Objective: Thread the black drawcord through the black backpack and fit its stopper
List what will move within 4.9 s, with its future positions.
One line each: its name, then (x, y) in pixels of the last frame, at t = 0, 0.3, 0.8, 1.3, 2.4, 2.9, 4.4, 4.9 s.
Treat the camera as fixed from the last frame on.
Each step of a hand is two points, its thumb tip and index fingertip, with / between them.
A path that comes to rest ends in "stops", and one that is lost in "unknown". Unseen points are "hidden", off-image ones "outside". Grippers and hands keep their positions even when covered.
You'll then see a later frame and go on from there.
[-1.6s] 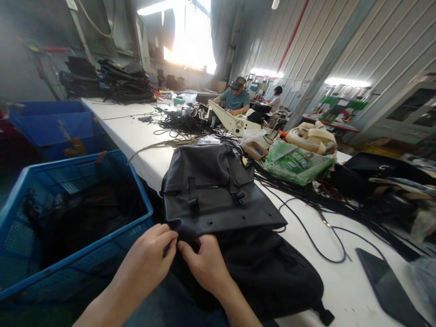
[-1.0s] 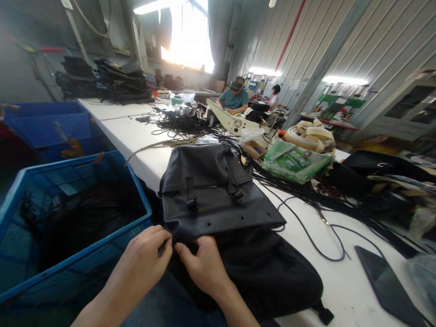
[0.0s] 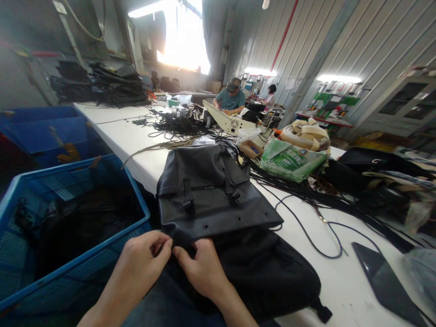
black drawcord: (172, 245) (170, 246) (171, 245) (173, 243) (265, 227) (282, 228) (222, 245) (221, 252)
left hand: (171, 242)/(170, 250) (169, 244)/(167, 254) (171, 241)/(169, 251) (174, 240)/(174, 247) (154, 249)/(153, 235) (163, 251)/(165, 246) (169, 253)/(169, 284) (192, 247)/(203, 258)
right hand: (175, 248)/(171, 253) (175, 249)/(173, 253) (174, 250)/(171, 252) (181, 250)/(177, 257) (263, 225)/(265, 222) (289, 227)/(294, 224) (277, 233)/(276, 231) (238, 254)/(236, 246)

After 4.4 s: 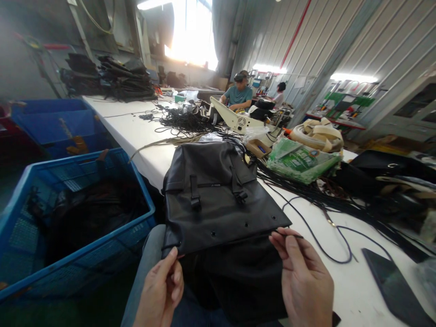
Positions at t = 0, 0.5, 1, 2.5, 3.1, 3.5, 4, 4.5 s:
black backpack: (223, 214) (225, 214) (223, 209) (225, 210) (230, 210) (235, 213) (243, 201) (237, 201)
black drawcord: (228, 243) (227, 250) (216, 246) (213, 224) (225, 193) (220, 213) (220, 213) (292, 234)
left hand: (177, 248)/(177, 278) (201, 244)/(210, 255) (209, 235)/(216, 259) (217, 208)/(220, 215) (239, 152)/(231, 162) (203, 168)/(195, 150) (260, 217)/(266, 212) (246, 218)/(248, 215)
right hand: (289, 235)/(286, 233) (247, 253)/(244, 246) (221, 237)/(219, 253) (221, 230)/(219, 229) (222, 229)/(219, 237) (231, 236)/(220, 236) (253, 237)/(243, 227) (290, 242)/(287, 241)

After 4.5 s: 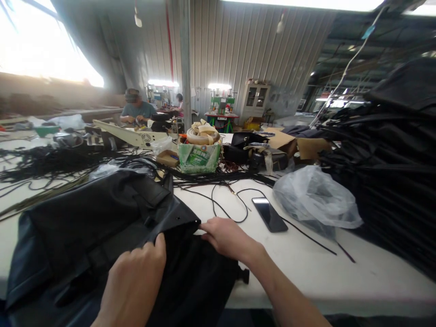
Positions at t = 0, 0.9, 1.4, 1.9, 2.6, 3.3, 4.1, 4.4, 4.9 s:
black backpack: (116, 247) (115, 243) (115, 243) (115, 243) (115, 243) (124, 239) stops
black drawcord: (201, 229) (218, 241) (226, 229) (190, 250) (201, 230) (195, 217) (192, 219) stops
left hand: (148, 251)/(159, 240) (213, 248)/(217, 249) unknown
right hand: (204, 236)/(203, 236) (229, 221)/(211, 219) (240, 215)/(229, 210) (179, 302)/(165, 297) (209, 226)/(203, 210) (196, 212)/(188, 209) stops

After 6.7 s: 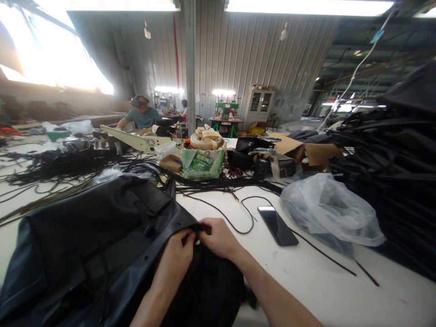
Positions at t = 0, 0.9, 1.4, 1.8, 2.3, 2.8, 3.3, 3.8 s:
black drawcord: (196, 234) (196, 234) (196, 236) (198, 234) (197, 236) (198, 236) (200, 233) (222, 211)
left hand: (193, 232)/(198, 232) (194, 231)/(199, 237) (193, 235)/(198, 240) (194, 233)/(198, 232) (194, 233)/(198, 236) (192, 233)/(198, 232) (195, 231)/(199, 231) (184, 247)/(186, 232)
right hand: (201, 235)/(192, 232) (201, 233)/(192, 230) (200, 235)/(195, 234) (202, 235)/(190, 230) (202, 236)/(191, 231) (202, 238)/(190, 231) (196, 223)/(198, 228) (251, 187)/(251, 192)

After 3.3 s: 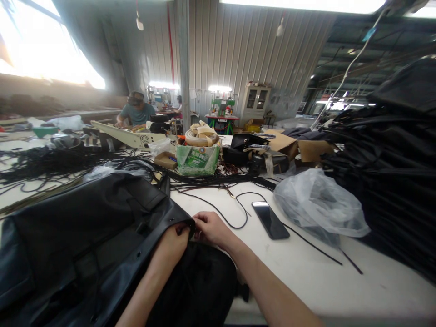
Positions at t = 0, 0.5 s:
black drawcord: (193, 229) (216, 207)
left hand: (188, 227)/(193, 227) (178, 243)/(180, 228)
right hand: (190, 219)/(192, 224) (244, 183)/(245, 188)

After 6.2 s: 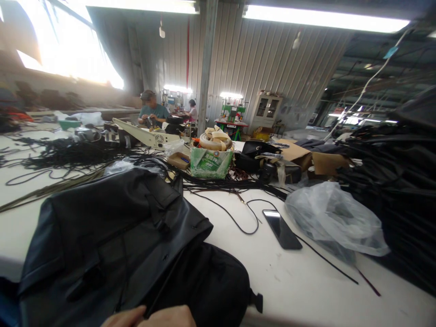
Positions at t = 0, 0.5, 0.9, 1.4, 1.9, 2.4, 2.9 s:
black backpack: (132, 245) (137, 248) (139, 250) (134, 250) (139, 249) (144, 253) (149, 254)
black drawcord: hidden (157, 298) (171, 266) (167, 264) (164, 259) (162, 260) (151, 242)

